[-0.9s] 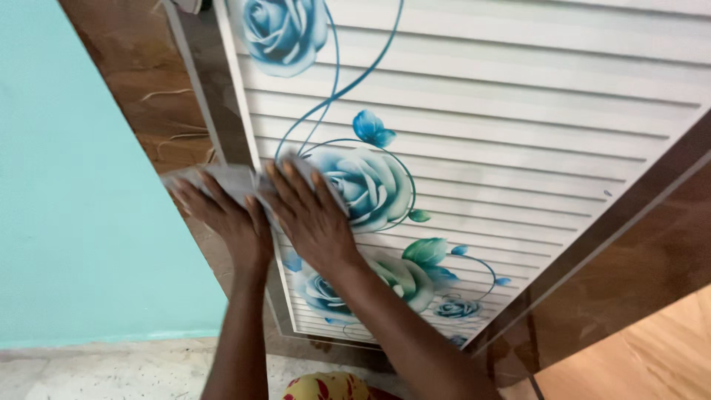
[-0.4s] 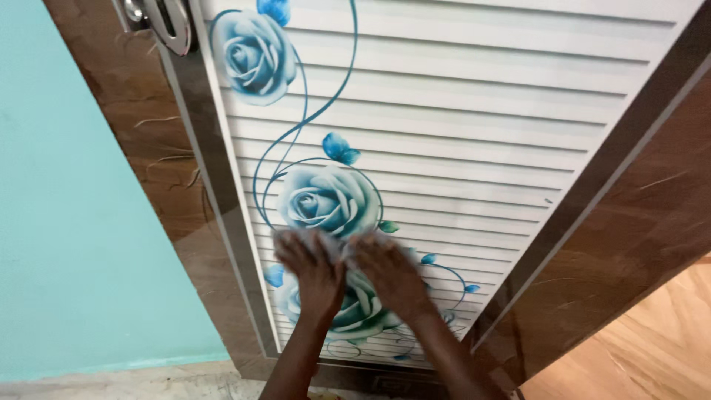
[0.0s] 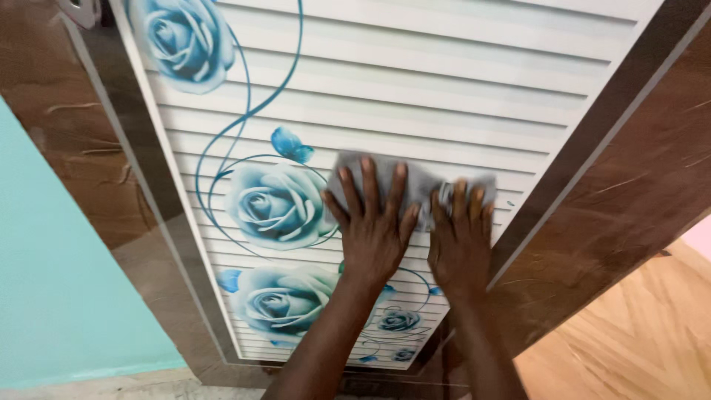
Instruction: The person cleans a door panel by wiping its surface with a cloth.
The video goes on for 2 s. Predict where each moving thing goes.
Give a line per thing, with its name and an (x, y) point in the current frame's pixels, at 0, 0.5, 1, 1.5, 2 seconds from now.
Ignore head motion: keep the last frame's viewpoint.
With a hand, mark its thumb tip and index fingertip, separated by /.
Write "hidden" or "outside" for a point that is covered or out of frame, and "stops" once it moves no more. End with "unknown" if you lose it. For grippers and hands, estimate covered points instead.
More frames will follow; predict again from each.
grey cloth: (413, 191) (453, 252) (564, 225) (448, 285) (436, 245)
left hand: (415, 209)/(398, 171) (434, 267)/(442, 238) (547, 247)/(559, 211) (434, 304)/(435, 274) (422, 261)/(417, 234)
right hand: (433, 226)/(436, 194) (462, 274)/(477, 248) (566, 246)/(591, 225) (454, 297)/(472, 279) (449, 260)/(465, 240)

